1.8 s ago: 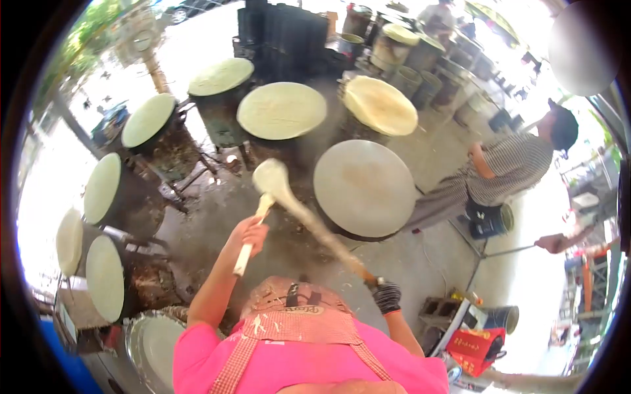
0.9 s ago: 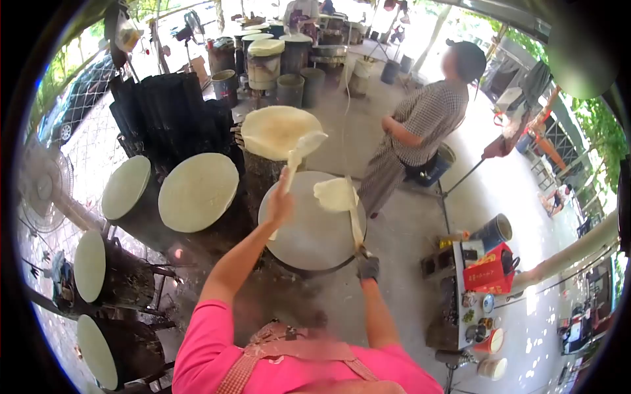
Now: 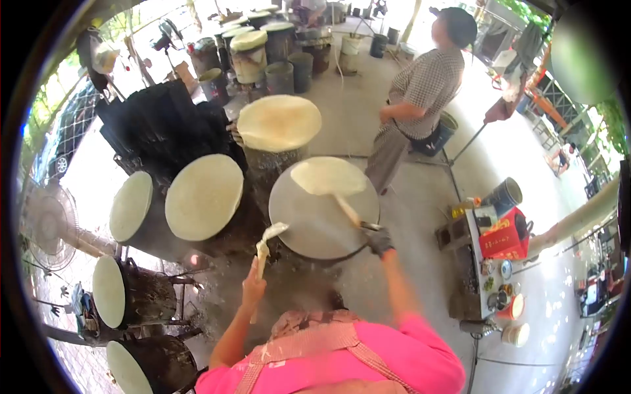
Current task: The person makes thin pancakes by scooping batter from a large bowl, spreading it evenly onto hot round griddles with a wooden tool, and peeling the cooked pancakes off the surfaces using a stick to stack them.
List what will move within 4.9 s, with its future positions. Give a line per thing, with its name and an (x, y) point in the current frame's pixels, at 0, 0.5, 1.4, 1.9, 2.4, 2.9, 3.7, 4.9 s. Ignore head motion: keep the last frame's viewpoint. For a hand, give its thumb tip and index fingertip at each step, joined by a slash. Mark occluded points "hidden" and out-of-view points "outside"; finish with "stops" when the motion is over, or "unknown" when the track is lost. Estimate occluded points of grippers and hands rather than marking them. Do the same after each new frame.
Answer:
batter-coated ladle: (262, 254) (260, 276) (259, 306) (258, 319) (259, 327) (238, 332) (234, 351) (258, 331)
long flat wooden spreader: (347, 210) (338, 195) (329, 209) (331, 198) (313, 192) (391, 247) (364, 242) (371, 222)
left hand: (262, 281)/(255, 257) (272, 302)/(256, 283) (281, 324)/(262, 314) (282, 334)/(262, 326) (283, 344)/(262, 334) (251, 354)/(237, 339) (242, 373)/(238, 364) (261, 346)/(258, 355)
right hand: (359, 232)/(357, 228) (368, 216)/(366, 216) (363, 203)/(367, 208) (361, 196)/(362, 199) (358, 195)/(359, 197) (418, 284)/(416, 271) (365, 277)/(368, 278) (373, 250)/(370, 253)

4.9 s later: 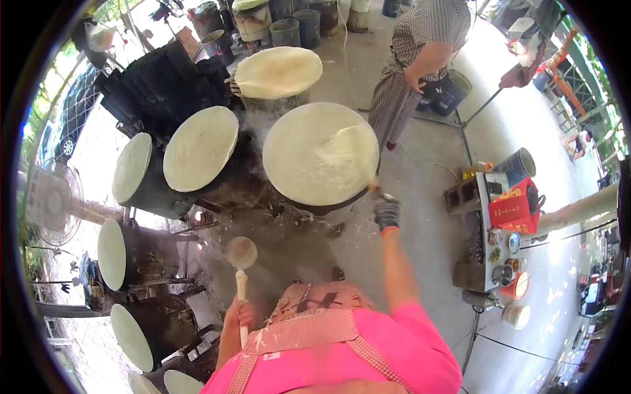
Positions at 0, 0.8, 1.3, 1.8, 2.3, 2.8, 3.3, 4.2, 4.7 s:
batter-coated ladle: (242, 281) (243, 236) (295, 191) (229, 243) (207, 288) (171, 280) (167, 285) (163, 235) (156, 259)
long flat wooden spreader: (368, 167) (369, 159) (336, 201) (275, 208) (257, 176) (189, 212) (157, 178) (328, 58) (187, 124)
thin round pancake: (201, 148) (201, 148) (201, 148) (201, 148) (201, 148) (201, 148) (195, 152) (279, 73) (275, 72)
left hand: (243, 297)/(239, 307) (242, 248)/(239, 258) (300, 204)/(294, 206) (231, 253)/(236, 247) (209, 292)/(210, 298) (174, 286)/(173, 295) (168, 295)/(167, 305) (163, 246)/(161, 254) (159, 270)/(158, 279)
right hand: (368, 198)/(366, 202) (385, 194)/(389, 198) (355, 239)/(363, 242) (313, 252)/(321, 240) (285, 207)/(297, 203) (224, 212)/(222, 198) (184, 145)/(186, 143) (313, 78)/(314, 83) (204, 133)/(207, 143)

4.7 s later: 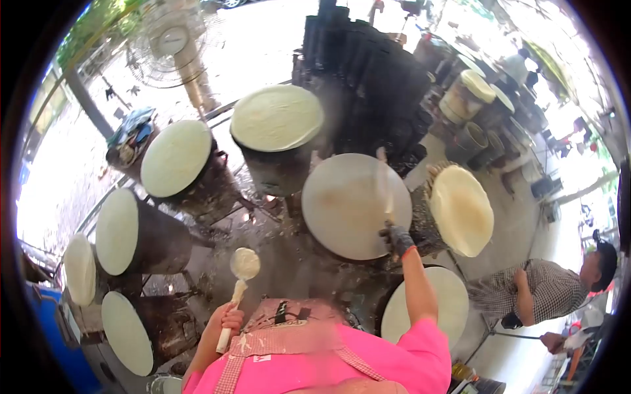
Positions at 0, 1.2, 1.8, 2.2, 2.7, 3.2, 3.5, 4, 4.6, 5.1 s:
batter-coated ladle: (239, 291) outside outside hidden outside (257, 304) (351, 208) (359, 162) (276, 205) (275, 207)
long flat wooden spreader: (385, 192) outside outside hidden outside (327, 306) (393, 269) (387, 231) (365, 199) (398, 219)
left hand: (233, 303)/(226, 315) outside outside unknown
right hand: (389, 223)/(383, 234) (187, 388)/(181, 379) outside outside outside (364, 349)/(371, 347) (388, 313)/(400, 306) (378, 267)/(381, 270) (363, 231)/(368, 237) (378, 245)/(377, 241)

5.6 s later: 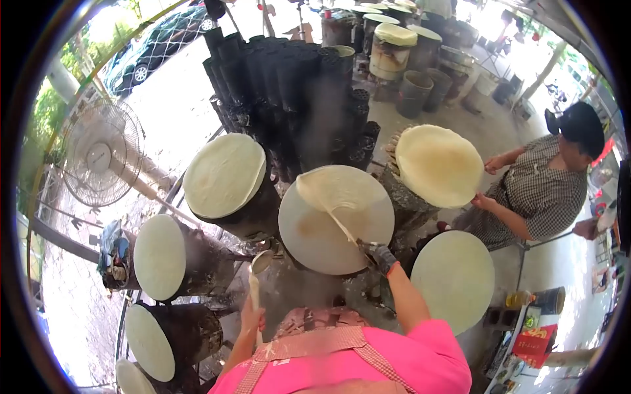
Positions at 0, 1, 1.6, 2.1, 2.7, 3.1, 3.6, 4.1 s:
batter-coated ladle: (253, 287) (246, 319) (246, 330) (236, 337) (209, 338) (209, 345) (232, 338) (259, 325)
long flat wooden spreader: (337, 222) (326, 193) (322, 231) (340, 253) (328, 290) (339, 280) (363, 260) (344, 270)
left hand: (262, 313)/(252, 293) (261, 339)/(248, 326) (262, 348)/(248, 335) (249, 356)/(237, 342) (214, 359)/(209, 341) (211, 362)/(211, 355) (226, 357)/(225, 361) (249, 343)/(244, 350)
right hand: (370, 240)/(368, 243) (369, 210)/(365, 211) (372, 227)/(372, 229) (389, 237)/(389, 240) (334, 322)/(337, 321) (340, 312)/(345, 313) (361, 296)/(362, 296) (364, 294)/(373, 294)

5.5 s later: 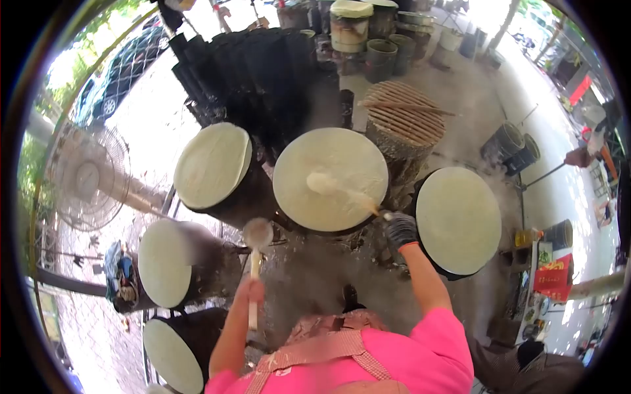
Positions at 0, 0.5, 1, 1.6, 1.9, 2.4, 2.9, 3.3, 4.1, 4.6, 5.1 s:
batter-coated ladle: (255, 263) (295, 215) (253, 261) (218, 304) (201, 303) (216, 286) (245, 250) (254, 261) outside outside outside
long flat wooden spreader: (357, 199) (353, 224) (298, 216) (186, 221) (158, 216) (208, 40) (460, 93) (301, 77) outside outside outside
thin round pancake: (212, 165) (212, 165) (212, 165) (212, 165) (211, 167) (229, 99) (392, 89) (402, 109) stops
left hand: (252, 274)/(250, 286) (303, 221)/(298, 221) (254, 269)/(258, 266) (221, 309)/(223, 313) (204, 309)/(205, 313) (218, 294)/(215, 303) (242, 263)/(240, 271) (252, 276)/(258, 273) outside outside outside
right hand: (382, 217)/(386, 216) (374, 253)/(377, 251) (334, 269)/(340, 259) (222, 225)/(228, 216) (185, 209)/(186, 200) (220, 75)/(224, 78) (434, 102)/(432, 102) (338, 112)/(342, 113) outside outside outside

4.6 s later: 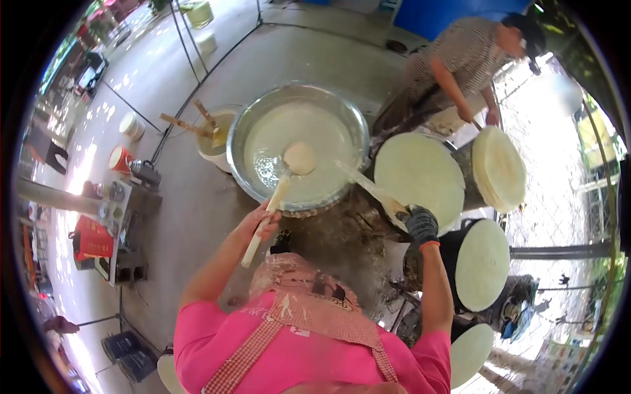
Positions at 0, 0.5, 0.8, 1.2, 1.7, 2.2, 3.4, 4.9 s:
batter-coated ladle: (280, 191) (263, 177) (274, 169) (207, 24) (298, 142) (419, 380) outside outside
long flat wooden spreader: (375, 191) (299, 179) (310, 195) (349, 77) (366, 219) (379, 392) outside outside
left hand: (274, 210)/(280, 201) (275, 173)/(276, 172) (274, 170)/(274, 170) (199, 59)/(214, 41) (279, 165)/(273, 172) (418, 377)/(416, 381) outside outside/(443, 392)
right hand: (399, 215)/(408, 212) (334, 190)/(341, 194) (339, 218)/(349, 225) (374, 163)/(388, 157) (371, 283)/(371, 280) outside outside outside

